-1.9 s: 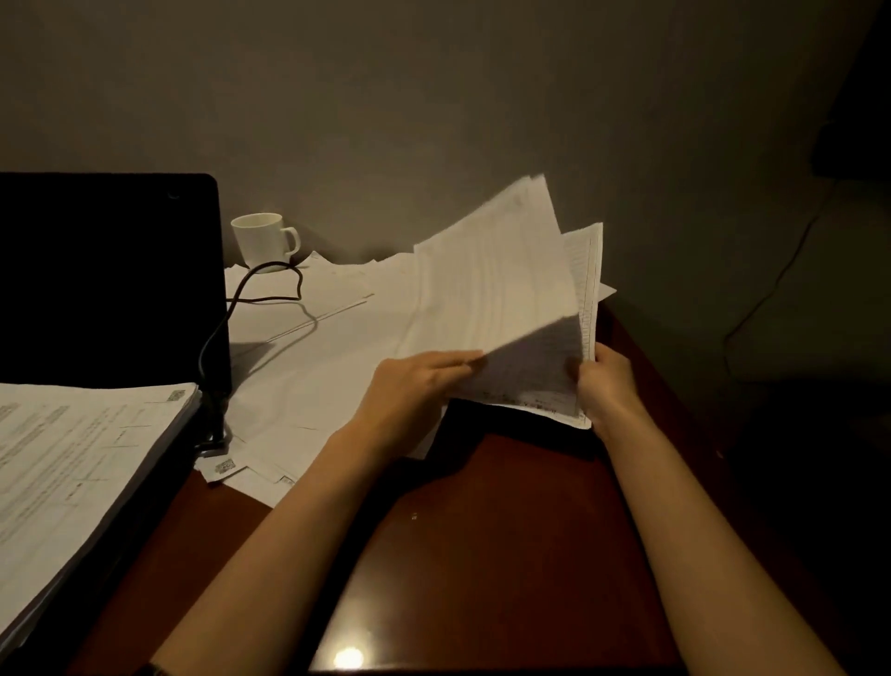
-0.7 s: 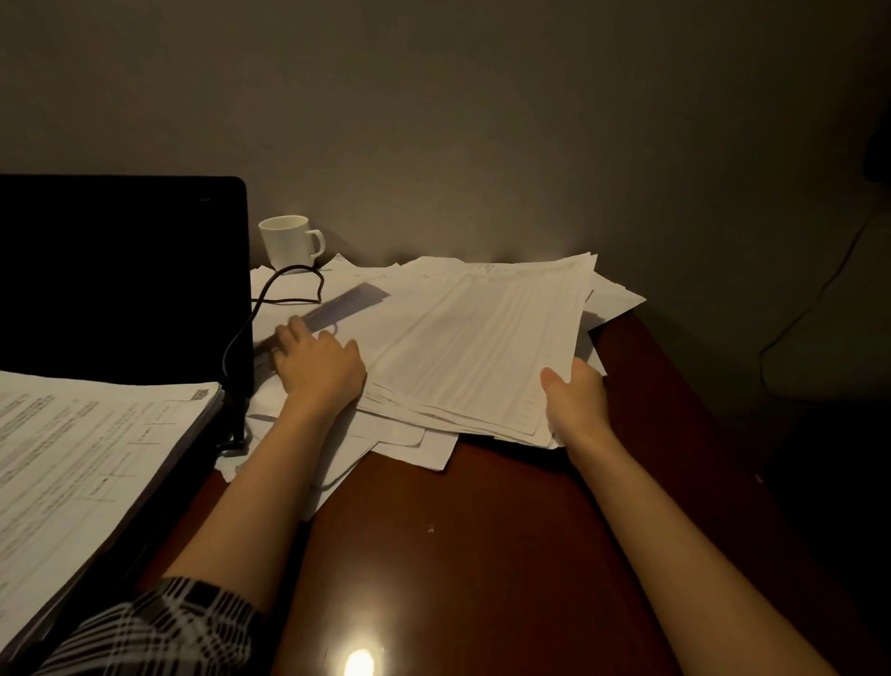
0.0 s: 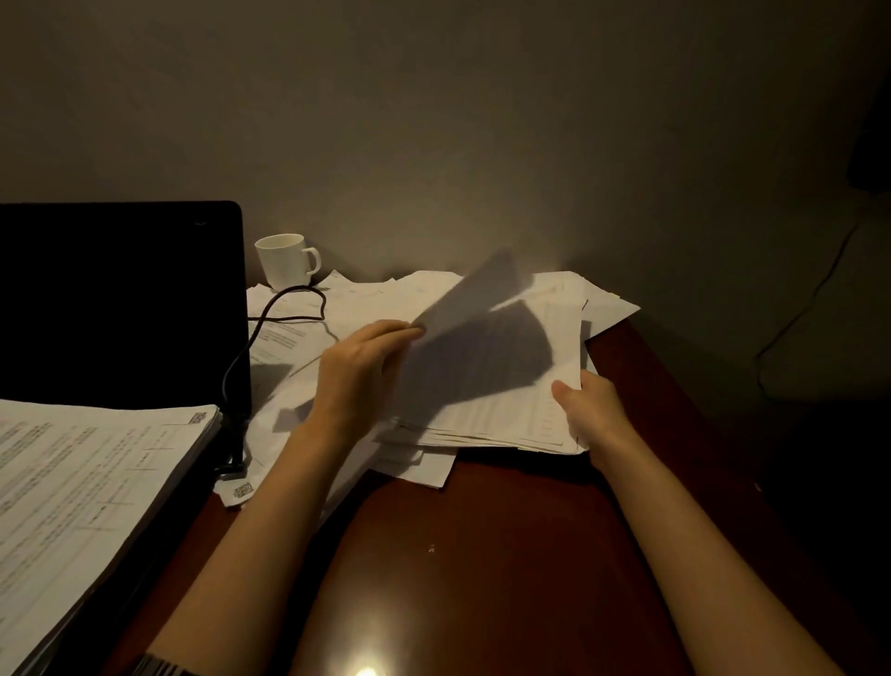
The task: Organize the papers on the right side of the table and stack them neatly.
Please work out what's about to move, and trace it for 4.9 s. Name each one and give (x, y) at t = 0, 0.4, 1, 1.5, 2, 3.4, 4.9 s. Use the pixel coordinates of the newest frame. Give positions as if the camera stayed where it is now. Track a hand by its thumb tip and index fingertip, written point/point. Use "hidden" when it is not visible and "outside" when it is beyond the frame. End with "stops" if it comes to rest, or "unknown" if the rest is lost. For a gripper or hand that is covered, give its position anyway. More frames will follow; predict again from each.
stack of white papers: (494, 383) (503, 418) (480, 416) (514, 270) (517, 270) (573, 354) (566, 383)
blank white sheet: (439, 321) (487, 274) (479, 417) (519, 288) (526, 267) (574, 355) hidden
sheet with portrait drawing: hidden hidden hidden hidden hidden (387, 376) (483, 390)
left hand: (416, 342)/(417, 326) (381, 307)/(376, 282) (401, 373)/(398, 341) (435, 319)/(423, 307) (455, 312)/(421, 279) (441, 411)/(403, 350) (409, 405)/(404, 379)
right hand: (556, 382)/(546, 374) (558, 386)/(553, 371) (566, 357)/(538, 382) (590, 306)/(592, 313) (573, 314)/(621, 272) (614, 382)/(624, 374) (588, 369)/(563, 388)

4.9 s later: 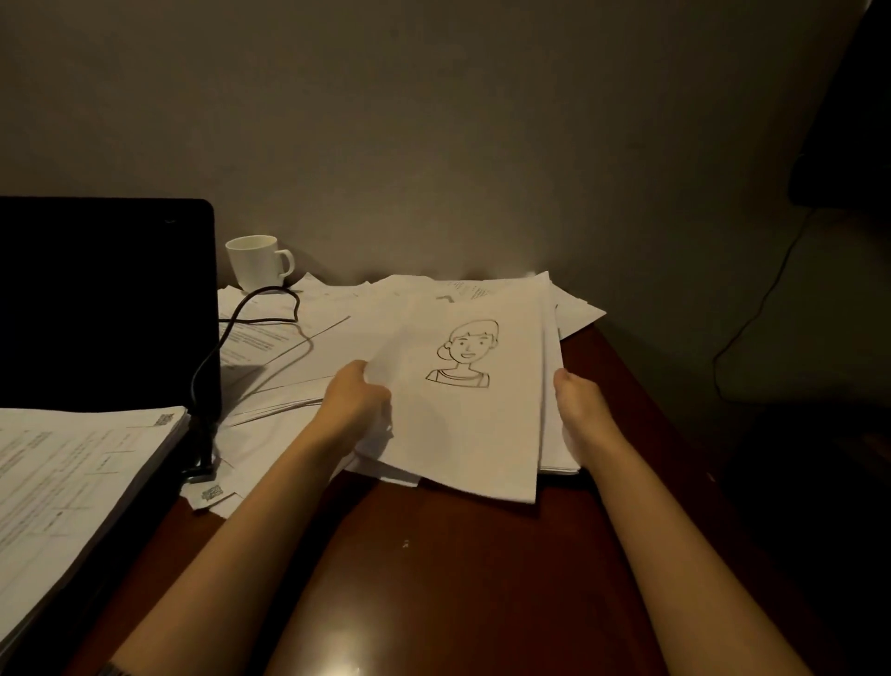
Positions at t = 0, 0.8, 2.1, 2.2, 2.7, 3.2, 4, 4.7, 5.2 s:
stack of white papers: (536, 383) (566, 374) (536, 383) (529, 367) (464, 413) (472, 352) (515, 272) (497, 272) (492, 262)
sheet with portrait drawing: (457, 390) (566, 374) hidden hidden hidden hidden hidden hidden hidden
bunch of sheets with printed columns: (334, 362) (373, 352) (439, 348) (438, 389) (445, 399) (468, 359) (507, 292) (497, 278) (492, 269)
left hand: (383, 405)/(379, 380) (371, 385)/(363, 364) (332, 332)/(338, 336) (343, 354)/(347, 349) (394, 378)/(380, 347) (402, 349)/(382, 329) (412, 265)/(367, 217) (403, 286)/(397, 262) (398, 276)/(387, 267)
right hand: (557, 369)/(533, 388) (589, 390)/(604, 385) (535, 375)/(533, 383) (530, 367)/(527, 366) (523, 361)/(519, 373) (524, 357)/(527, 339) (591, 253)/(605, 249) (573, 293)/(584, 271) (546, 312)/(594, 282)

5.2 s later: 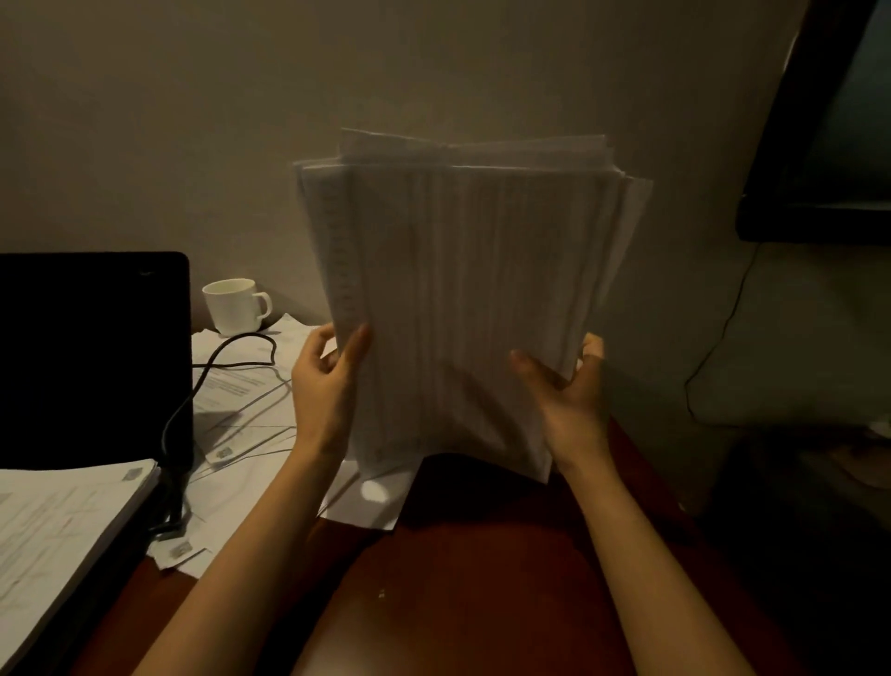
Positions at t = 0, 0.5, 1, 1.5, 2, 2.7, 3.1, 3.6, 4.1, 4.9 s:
stack of white papers: (459, 307) (455, 352) (471, 305) (471, 310) (474, 327) (472, 431) (476, 431) (477, 433) (472, 444) (456, 432)
bunch of sheets with printed columns: (459, 314) (462, 400) (471, 312) (471, 317) (474, 327) (472, 431) (476, 431) (477, 433) (472, 444) hidden
blank white sheet: hidden hidden hidden hidden (304, 391) (323, 385) (328, 383) (330, 391) (384, 397) (454, 431)
left hand: (369, 322)/(359, 313) (397, 372)/(394, 367) (406, 381)/(408, 373) (412, 371)/(401, 353) (405, 370)/(393, 354) (359, 408)/(352, 423) (345, 417)/(321, 372) (313, 406)/(314, 400) (418, 403)/(433, 396) (322, 407)/(330, 399)
right hand: (512, 352)/(556, 322) (525, 347)/(538, 335) (532, 349)/(538, 359) (512, 370)/(543, 368) (535, 361)/(547, 360) (533, 423)/(533, 412) (537, 424)/(535, 420) (536, 425)/(535, 419) (529, 418)/(517, 425) (519, 450)/(518, 449)

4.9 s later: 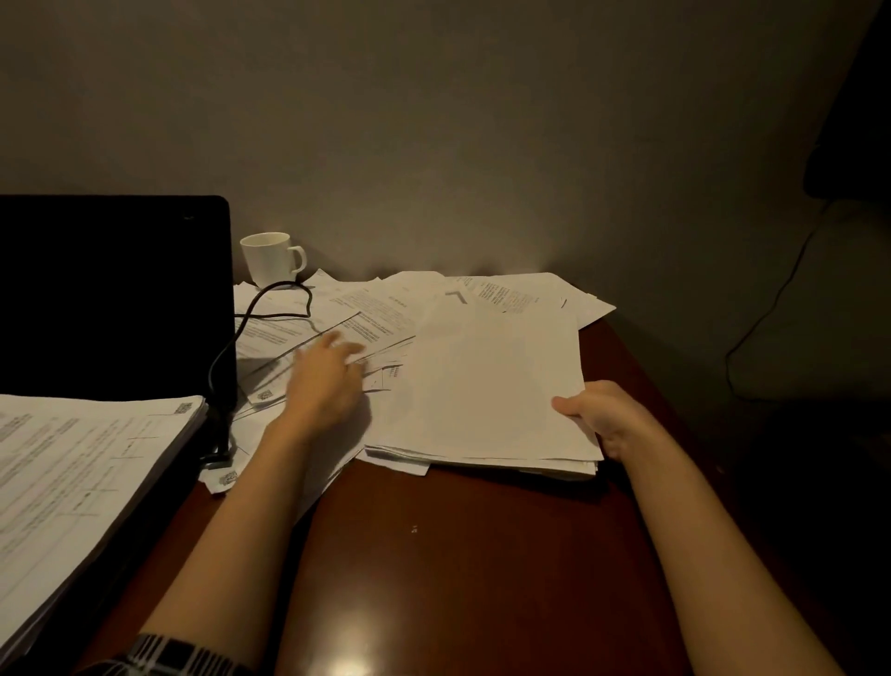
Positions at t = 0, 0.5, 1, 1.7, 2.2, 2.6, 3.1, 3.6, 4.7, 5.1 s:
stack of white papers: (487, 387) (485, 385) (482, 383) (487, 392) (497, 384) (500, 386) (486, 356) (501, 228) (517, 260) (524, 266)
blank white sheet: (487, 383) (486, 380) (480, 379) (485, 395) (538, 361) hidden hidden hidden hidden hidden
printed text document with creased corner: (348, 339) (340, 342) (353, 312) (457, 330) (434, 372) (458, 387) (474, 369) (486, 249) (508, 275) (518, 278)
left hand: (357, 357)/(364, 350) (314, 344)/(288, 354) (366, 337)/(355, 324) (391, 349)/(406, 340) (395, 368)/(335, 332) (421, 383)/(395, 337) (423, 364)/(370, 313) (422, 288)/(419, 289) (434, 234)/(387, 204) outside/(374, 55)
right hand: (552, 407)/(550, 407) (551, 392)/(546, 384) (548, 388)/(544, 380) (557, 382)/(551, 383) (548, 389)/(541, 390) (569, 357)/(540, 372) (543, 387)/(531, 364) (569, 314)/(565, 317) (573, 311)/(603, 272) (566, 318)/(603, 290)

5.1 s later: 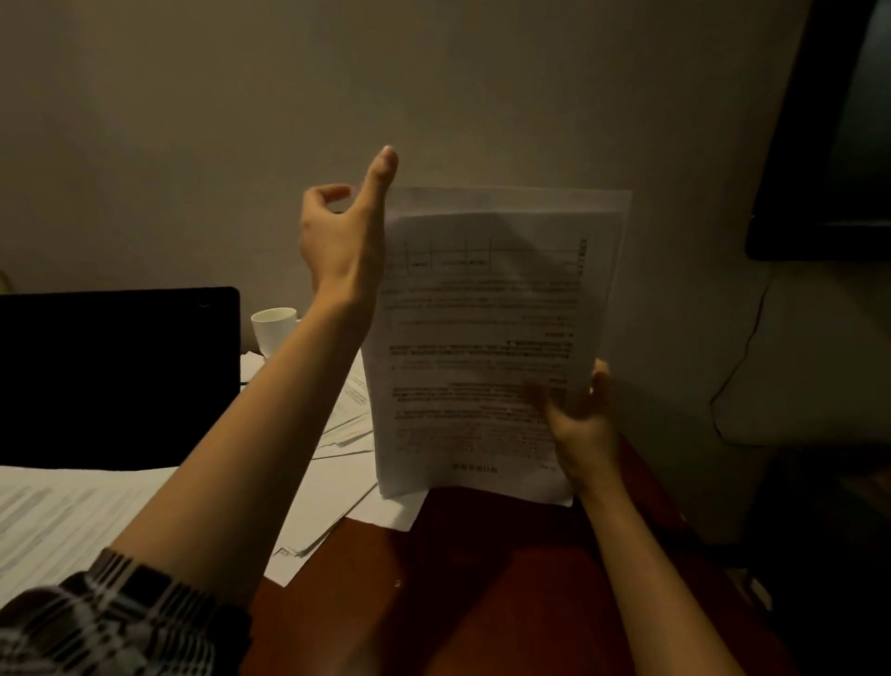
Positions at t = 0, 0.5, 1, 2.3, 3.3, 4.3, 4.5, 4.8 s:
stack of white papers: (484, 342) (483, 358) (469, 427) (499, 443) (484, 450) (483, 453) (482, 454) (493, 446)
printed text document with creased corner: (480, 351) (483, 368) (469, 427) (499, 443) hidden hidden hidden hidden
printed text document with QR code: hidden hidden (324, 398) (443, 380) (486, 441) (484, 439) (482, 440) (506, 451)
printed text document: hidden hidden hidden (330, 414) (343, 408) (335, 390) (366, 382) (430, 400)
left hand: (384, 151)/(357, 185) (360, 216)/(370, 225) (420, 415)/(423, 405) (435, 408)/(431, 400) (340, 423)/(319, 414) (321, 398)/(298, 400) (389, 389)/(370, 379) (450, 453)/(487, 396)
right hand: (525, 383)/(556, 358) (526, 385)/(536, 375) (523, 409)/(514, 395) (537, 428)/(531, 422) (549, 431)/(540, 435) (547, 429)/(539, 431) (543, 428)/(535, 427) (536, 425)/(525, 419)

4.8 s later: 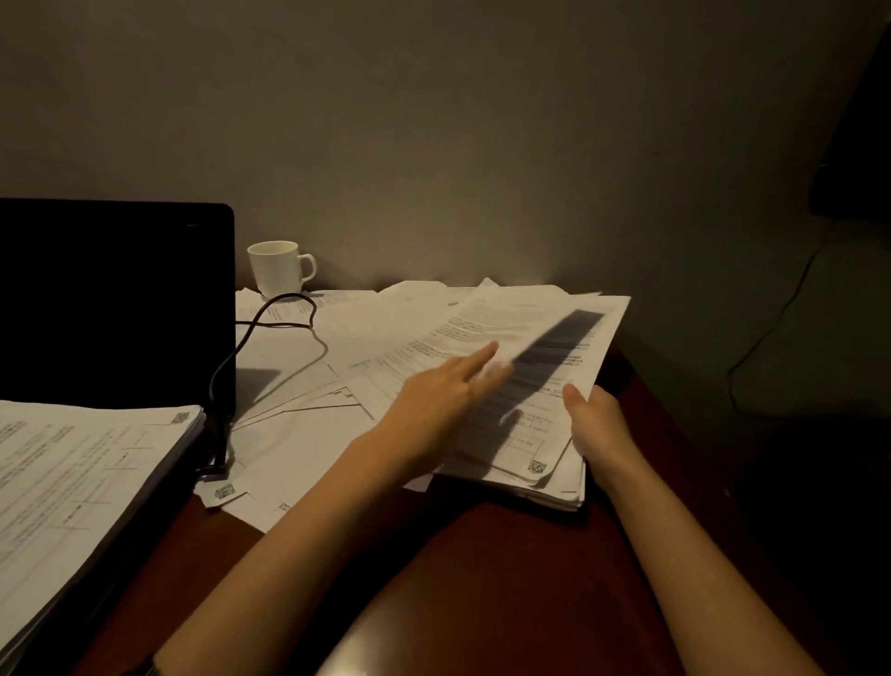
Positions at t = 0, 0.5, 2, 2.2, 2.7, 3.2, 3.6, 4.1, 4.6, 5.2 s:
stack of white papers: (515, 404) (508, 404) (507, 406) (505, 404) (511, 447) (504, 402) (501, 371) (514, 270) (534, 318) (538, 326)
printed text document: (459, 348) (474, 373) (513, 392) (508, 390) hidden hidden hidden hidden hidden hidden
table sheet with red stamp: (327, 348) (327, 348) (347, 300) (348, 283) (490, 284) (483, 410) (489, 386) (498, 286) (539, 315) (547, 322)
left hand: (472, 409)/(518, 349) (525, 414)/(523, 343) (308, 366)/(318, 334) (312, 365)/(322, 331) (380, 306)/(366, 274) (419, 382)/(387, 342) (432, 367)/(428, 370) (430, 313)/(420, 326) (464, 309)/(424, 268) (474, 324)/(441, 321)
right hand: (567, 384)/(553, 377) (569, 364)/(546, 383) (566, 406)/(562, 388) (563, 404)/(560, 386) (559, 403)/(554, 386) (564, 392)/(551, 394) (574, 361)/(564, 353) (596, 328)/(594, 316) (614, 313)/(655, 292) (634, 310)/(653, 307)

